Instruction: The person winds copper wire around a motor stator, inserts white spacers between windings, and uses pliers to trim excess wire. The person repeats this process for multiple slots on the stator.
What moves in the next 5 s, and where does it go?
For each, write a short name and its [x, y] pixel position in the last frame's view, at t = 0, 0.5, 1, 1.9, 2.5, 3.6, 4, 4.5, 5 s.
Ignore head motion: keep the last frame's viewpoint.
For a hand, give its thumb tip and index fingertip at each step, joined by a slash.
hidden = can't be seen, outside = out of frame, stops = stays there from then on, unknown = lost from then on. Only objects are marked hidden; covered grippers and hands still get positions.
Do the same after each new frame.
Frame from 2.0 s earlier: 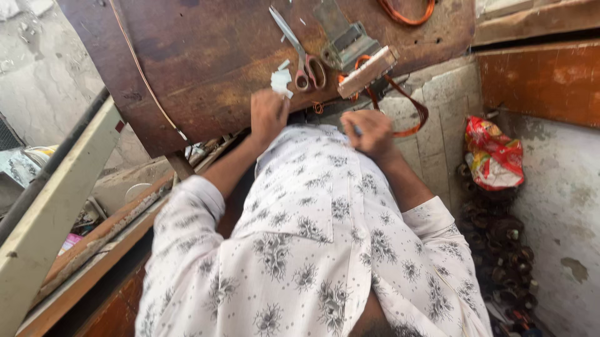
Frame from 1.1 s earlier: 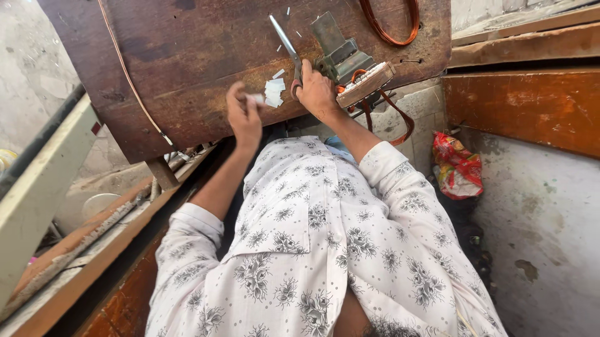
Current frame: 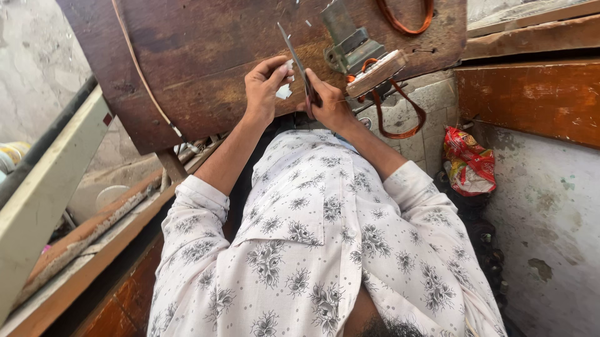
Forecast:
scissors with reddish handles: [303, 75] [244, 44] stops
copper wire coil: [398, 110] [398, 110] [398, 110] [376, 74] [341, 70] [331, 76] [322, 79] [301, 65] [302, 59]
small white insulation paper piece: [289, 67] [284, 116] [316, 65] hidden hidden hidden hidden hidden hidden
left hand: [283, 68]/[285, 61] [281, 114]/[283, 107] [246, 34]/[248, 30] [276, 33]/[291, 24] [268, 39]/[278, 39] [297, 38]/[305, 26] [290, 32]/[295, 26] [287, 14]/[292, 16] [272, 23]/[277, 20]
right hand: [303, 101]/[308, 67] [285, 119]/[288, 108] [318, 75]/[322, 69] [299, 79]/[320, 73] [296, 76]/[303, 68] [316, 53]/[321, 51] [319, 53]/[322, 48] [298, 59]/[306, 57] [281, 78]/[311, 47]

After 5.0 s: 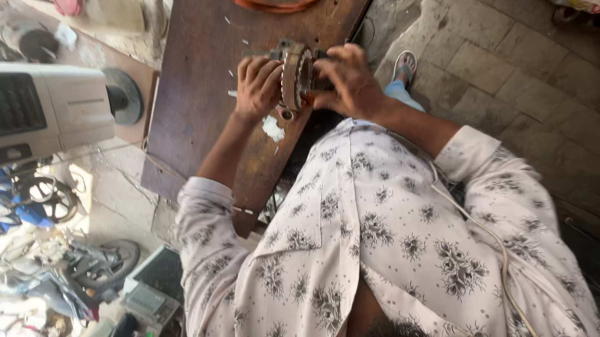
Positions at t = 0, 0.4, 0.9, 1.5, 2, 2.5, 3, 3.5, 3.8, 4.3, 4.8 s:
copper wire coil: [308, 82] [310, 69] [313, 66] [316, 70] [304, 75] [311, 79] [321, 70] [323, 70] [315, 74] [302, 90] [305, 91]
left hand: [282, 66]/[283, 61] [285, 69]/[288, 65] [288, 82]/[287, 68] [273, 82]/[278, 82] [286, 61]/[282, 43] [281, 61]/[284, 52] [284, 66]/[279, 53] [289, 62]/[286, 53] [320, 109]/[316, 101] [340, 101]/[335, 97] [337, 110]/[325, 103]
right hand: [315, 101]/[319, 58] [311, 86]/[306, 66] [306, 87]/[309, 81] [317, 88]/[317, 85] [303, 62]/[306, 48] [305, 60]/[311, 47] [329, 88]/[320, 80] [339, 95]/[329, 80] [350, 73]/[346, 33] [326, 94]/[303, 100] [318, 101]/[298, 99]

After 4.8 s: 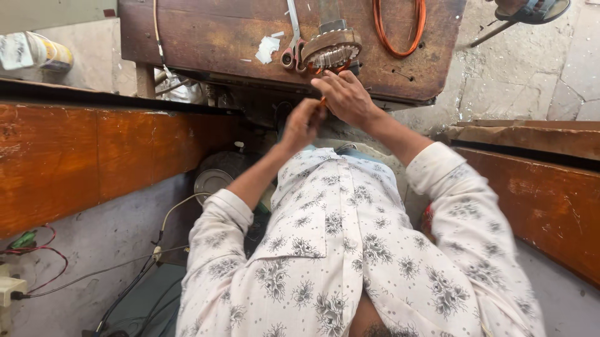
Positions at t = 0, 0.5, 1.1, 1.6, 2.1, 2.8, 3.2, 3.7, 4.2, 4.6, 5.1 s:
copper wire coil: [325, 84] [323, 78] [300, 33] [291, 24] [293, 22] [298, 28] [297, 33] [300, 32] [292, 35] [289, 21] [289, 21]
left hand: [325, 119]/[325, 106] [317, 74]/[317, 56] [303, 18]/[308, 7] [293, 12]/[308, 4] [294, 18]/outside [291, 14]/outside [291, 7]/outside [284, 2]/outside outside outside [238, 81]/[231, 51]
right hand: [323, 100]/[316, 84] [313, 85]/[325, 77] [315, 30]/[323, 17] [310, 21]/[313, 12] [311, 24]/[315, 15] [309, 25]/[317, 19] [307, 27]/[314, 24] [312, 24]/[319, 23] [307, 31]/[311, 28] [319, 21]/[334, 8] [248, 62]/[251, 61]

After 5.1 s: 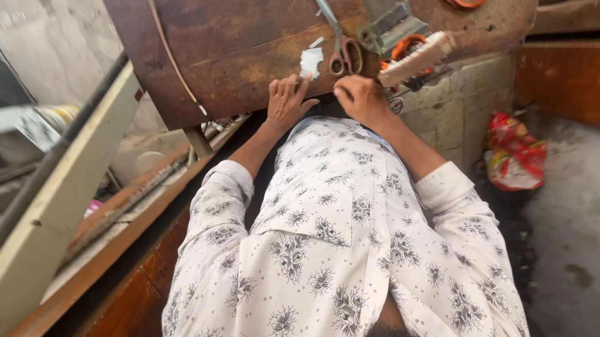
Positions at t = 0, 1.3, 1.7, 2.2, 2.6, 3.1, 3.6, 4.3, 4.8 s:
scissors with reddish handles: [337, 33] [367, 81] [359, 86] [362, 80] [361, 70] [346, 66] [349, 63] [326, 39] [326, 39]
small white insulation paper piece: [308, 71] [330, 37] [339, 35] [354, 42] [350, 42] [336, 40] [339, 42] [312, 88] hidden
left hand: [316, 100]/[309, 74] [326, 46]/[328, 28] [331, 42]/[335, 28] [345, 48]/[352, 34] [340, 50]/[347, 36] [326, 45]/[330, 35] [330, 46]/[334, 37] [310, 87]/[310, 88] [342, 111]/[349, 114]
right hand: [337, 88]/[339, 86] [351, 114]/[365, 81] [343, 127]/[359, 78] [342, 128]/[358, 66] [343, 118]/[361, 62] [328, 115]/[345, 52] [334, 113]/[350, 55] [312, 94]/[317, 80] [386, 122]/[391, 119]

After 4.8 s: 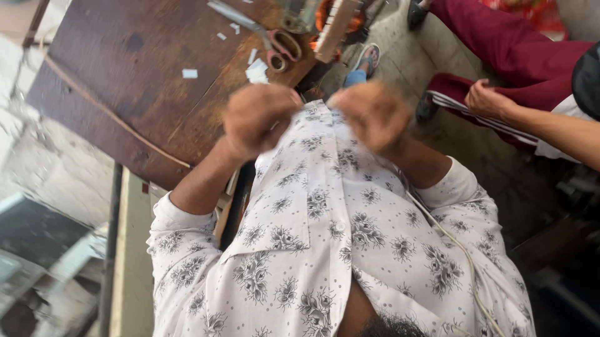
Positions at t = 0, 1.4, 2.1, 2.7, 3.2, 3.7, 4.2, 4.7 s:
copper wire coil: [328, 17] [335, 39] [344, 42] [344, 40] [345, 38] [345, 37] [347, 44] [345, 46]
left hand: [288, 107]/[294, 107] [312, 5]/[313, 3] [310, 41]/[327, 20] [322, 27]/[329, 9] [301, 37]/[312, 30] [301, 31]/[316, 26] [314, 80]/[318, 37] [315, 76]/[307, 44]
right hand: [338, 99]/[339, 95] [334, 53]/[333, 48] [343, 41]/[345, 35] [341, 55]/[341, 46] [346, 50]/[340, 47] [343, 41]/[343, 24] [334, 52]/[342, 35] [334, 51]/[344, 50]

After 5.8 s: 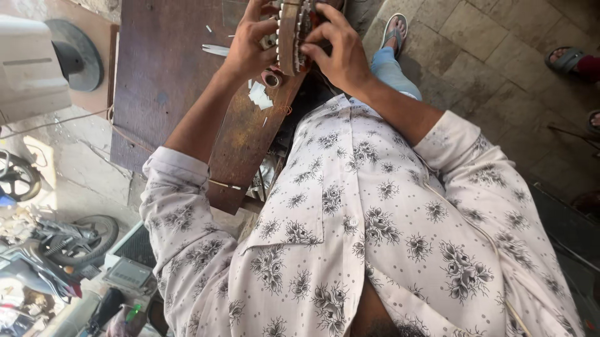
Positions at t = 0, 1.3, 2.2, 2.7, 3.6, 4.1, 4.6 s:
left hand: [288, 45]/[291, 24] [295, 57]/[296, 31] [288, 59]/[297, 34] [292, 63]/[299, 34] [298, 54]/[303, 33] [287, 47]/[293, 28] [279, 48]/[287, 37]
right hand: [306, 44]/[313, 40] [302, 43]/[305, 38] [307, 57]/[309, 49] [311, 57]/[311, 48] [309, 51]/[314, 45] stops

